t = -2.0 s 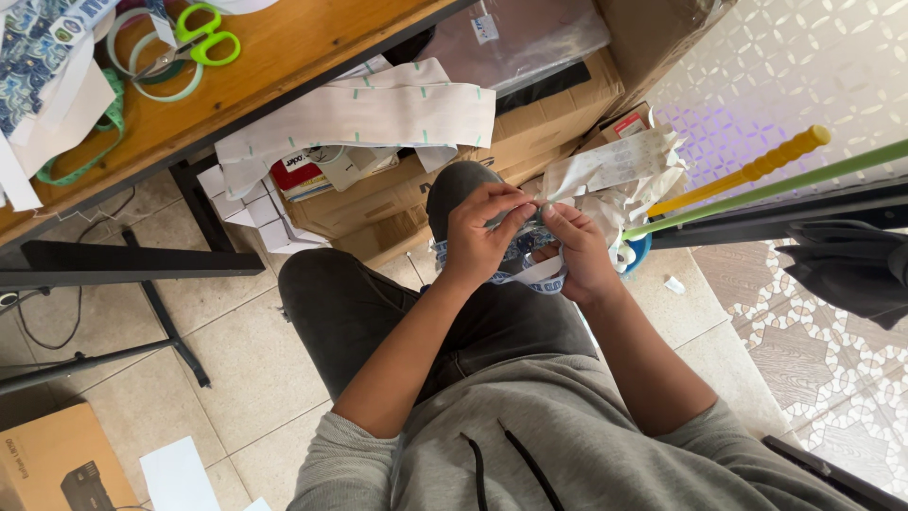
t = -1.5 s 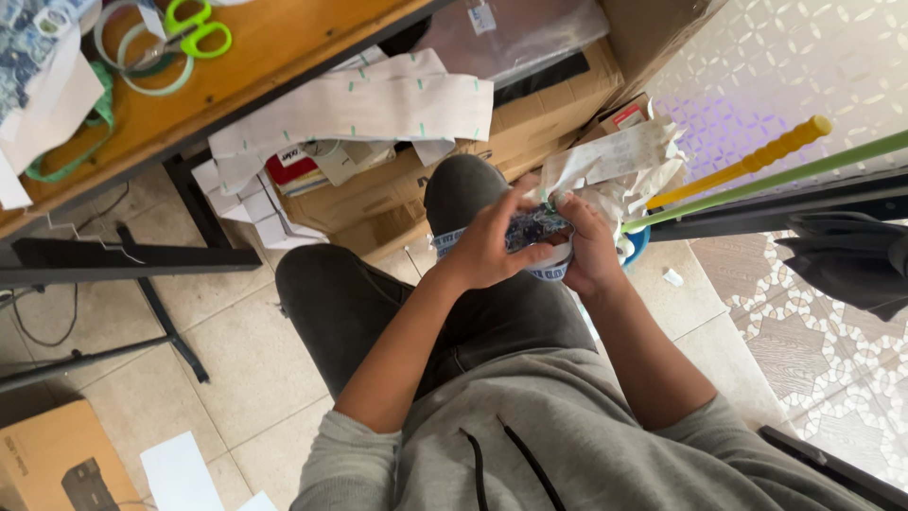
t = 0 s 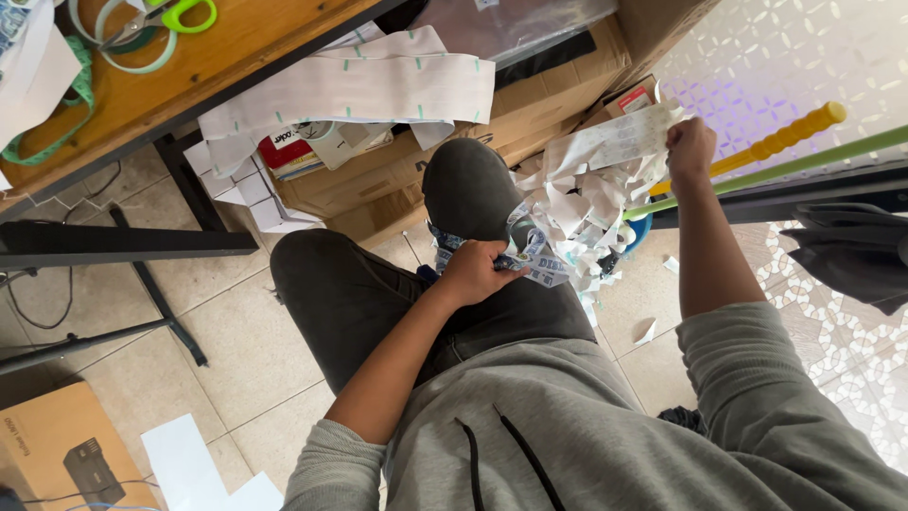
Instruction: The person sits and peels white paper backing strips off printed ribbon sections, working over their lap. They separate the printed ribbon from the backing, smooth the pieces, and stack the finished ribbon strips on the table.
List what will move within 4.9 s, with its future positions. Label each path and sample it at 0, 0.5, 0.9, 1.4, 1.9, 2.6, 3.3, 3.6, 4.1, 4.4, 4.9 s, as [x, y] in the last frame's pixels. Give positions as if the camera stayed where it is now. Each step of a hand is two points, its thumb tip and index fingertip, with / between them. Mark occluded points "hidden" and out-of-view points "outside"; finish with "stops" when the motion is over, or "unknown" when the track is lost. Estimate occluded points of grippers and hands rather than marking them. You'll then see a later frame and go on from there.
bunch of blue and white printed ribbons: [525, 255] [528, 254] [530, 252] [529, 250] [518, 234] [450, 204] [464, 202] [509, 180] [490, 211] [452, 238] [468, 208]
left hand: [527, 273]/[508, 266] [530, 274]/[510, 266] [530, 259]/[516, 250] [531, 263]/[516, 256] [505, 267]/[510, 221] [342, 234]/[328, 212] [419, 243]/[429, 220] [398, 244]/[405, 243] [379, 252]/[385, 243] [409, 265]/[419, 253] [369, 234]/[373, 224]
right hand: [683, 115]/[665, 128] [656, 128]/[662, 98] [539, 215]/[531, 210] [640, 135]/[647, 128] [516, 271]/[501, 222] [614, 178]/[608, 180] [522, 188]/[501, 173] [629, 128]/[614, 109] [631, 183]/[639, 166] [489, 243]/[483, 177] [491, 213]/[490, 234]

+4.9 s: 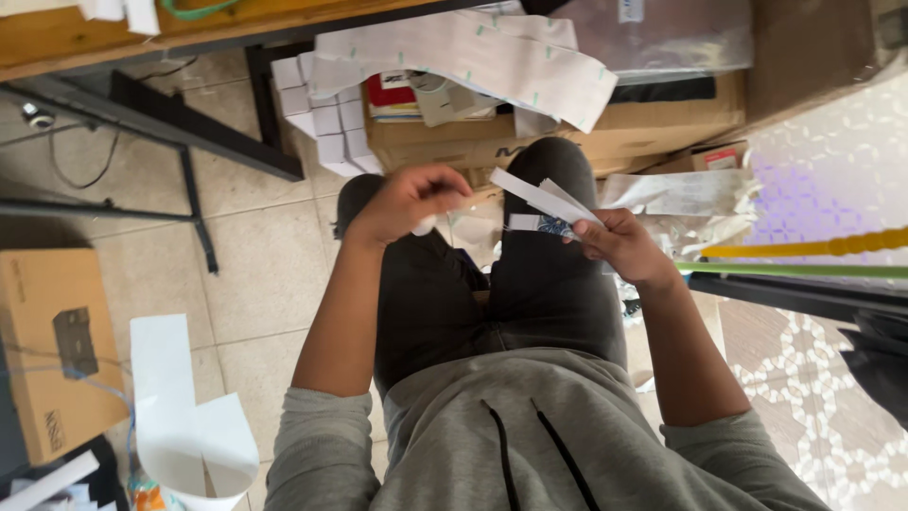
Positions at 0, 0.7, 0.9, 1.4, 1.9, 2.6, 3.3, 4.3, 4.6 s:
bunch of blue and white printed ribbons: [556, 210] [530, 222] [561, 255] [510, 243] [484, 241] [546, 247] [527, 248] [530, 251] [542, 252]
left hand: [458, 203]/[464, 195] [718, 202]/[787, 164] [661, 239]/[697, 180] [443, 242]/[448, 231] [397, 254]/[393, 219] [532, 248]/[532, 240] [523, 235]/[519, 223] [537, 233]/[534, 234] [531, 239]/[527, 250]
right hand: [579, 223]/[568, 242] [565, 261]/[557, 246] [574, 256]/[565, 252] [574, 269]/[588, 275] [560, 246]/[567, 251] [599, 241]/[601, 234] [598, 241]/[597, 226] [609, 226]/[613, 221] [692, 235]/[686, 233]

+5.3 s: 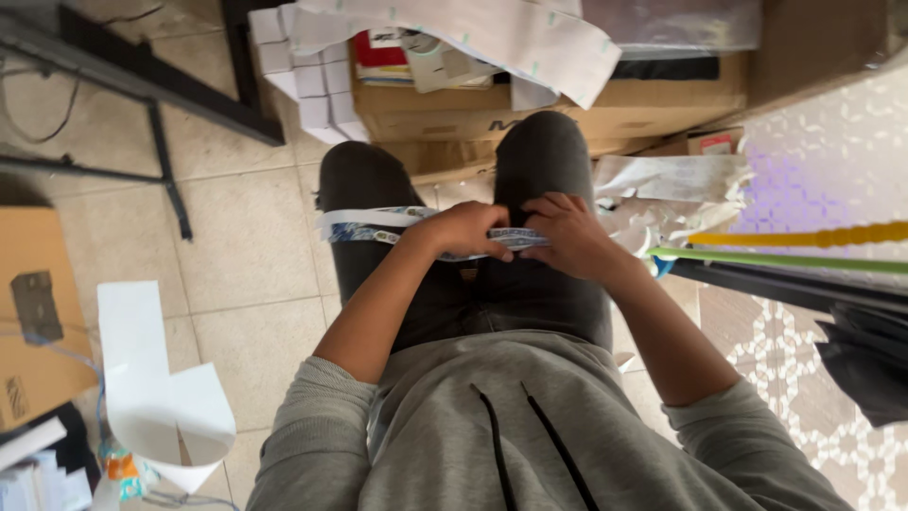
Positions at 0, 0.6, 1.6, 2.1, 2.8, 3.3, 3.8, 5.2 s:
bunch of blue and white printed ribbons: [499, 238] [473, 188] [624, 77] [604, 77] [584, 85] [491, 90] [436, 78] outside
left hand: [507, 262]/[503, 231] [374, 191]/[377, 189] [492, 195]/[525, 175] [417, 198]/[429, 186] [458, 206]/[451, 124] [511, 97]/[521, 45] [447, 89]/[439, 11] outside
right hand: [522, 256]/[525, 232] [592, 191]/[585, 185] outside outside [699, 25]/outside [574, 68]/[611, 21] [479, 76]/outside outside

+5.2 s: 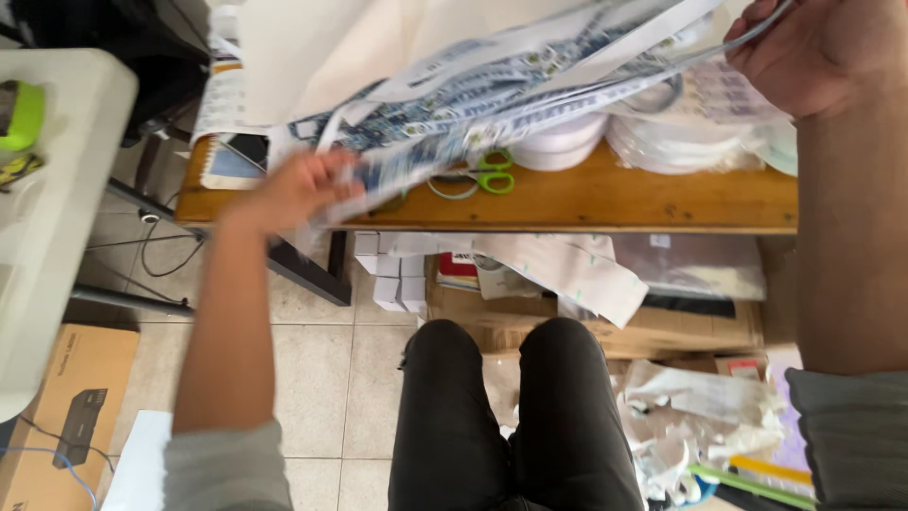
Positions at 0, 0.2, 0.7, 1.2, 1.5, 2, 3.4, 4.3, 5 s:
bunch of blue and white printed ribbons: [525, 114] [513, 49] [466, 96] hidden hidden hidden hidden hidden hidden
long white paper-backed ribbon strip with green tape marks: [546, 263] [546, 263] [546, 263] [546, 263] [546, 263] [574, 276] [592, 324] [507, 468] [486, 471]
left hand: [350, 194]/[360, 183] [338, 85]/[333, 58] [502, 289]/[491, 259] [483, 334]/[484, 321] [496, 306]/[492, 297] [528, 269]/[533, 255] [405, 290]/[406, 272] [459, 418]/[446, 386] [396, 401]/[394, 392]
right hand: outside/[795, 2] outside [657, 189]/[624, 192] outside [550, 365]/[535, 367] [581, 323]/[578, 321] [720, 356]/[709, 339] [569, 426]/[575, 393] [429, 438]/[427, 391]

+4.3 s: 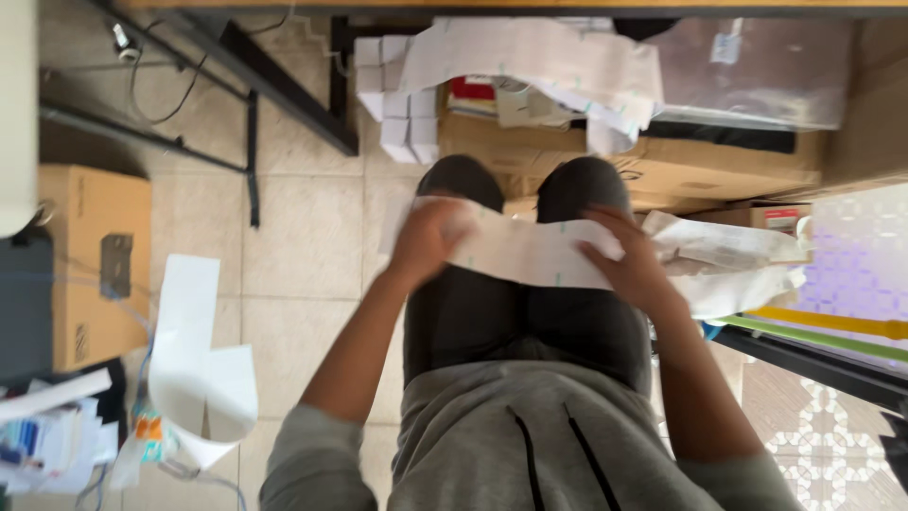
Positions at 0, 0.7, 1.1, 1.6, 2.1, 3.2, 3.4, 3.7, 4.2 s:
long white paper-backed ribbon strip with green tape marks: [525, 253] [517, 247] [505, 243] [500, 242] [501, 241] [492, 257] [489, 269] [492, 293] [512, 295]
left hand: [473, 239]/[460, 208] [407, 223]/[405, 215] [428, 217]/[422, 211] [408, 237]/[395, 238] [378, 224]/[368, 207] [426, 237]/[417, 214] [425, 236]/[415, 229] [409, 298]/[399, 292] [338, 288]/[326, 270]
right hand: [589, 249]/[599, 217] [441, 256]/[440, 211] [429, 259]/[421, 206] [421, 241]/[411, 194] [417, 234]/[412, 188] [406, 233]/[401, 189] [403, 236]/[397, 187] [415, 242]/[411, 191] [403, 272]/[419, 233]

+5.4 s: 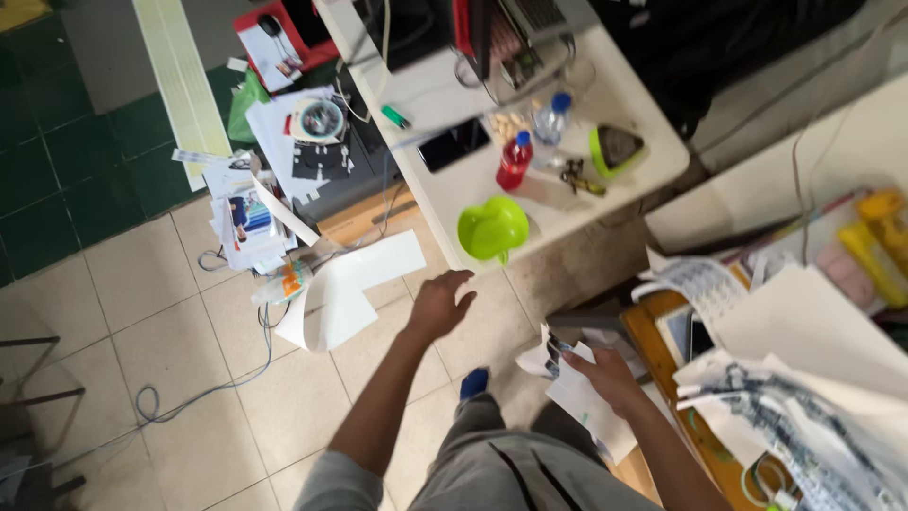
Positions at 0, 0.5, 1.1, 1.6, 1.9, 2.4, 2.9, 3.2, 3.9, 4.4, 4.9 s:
long white paper-backed ribbon strip with green tape marks: [589, 397] [568, 351] [551, 338] [484, 354] [477, 392] outside outside outside outside outside outside
torn scrap of white backing paper: hidden hidden hidden hidden [457, 324] [532, 375] outside outside outside outside outside
left hand: [473, 293]/[471, 273] [463, 164]/[455, 141] [492, 225]/[498, 215] [449, 308]/[471, 303] [465, 312]/[475, 312] [540, 362]/[543, 360] outside outside outside outside outside
right hand: [567, 355]/[566, 362] [541, 317]/[545, 327] [541, 294]/[555, 304] [491, 336]/[508, 332] [479, 373]/[494, 362] outside/[553, 507] outside outside outside outside outside

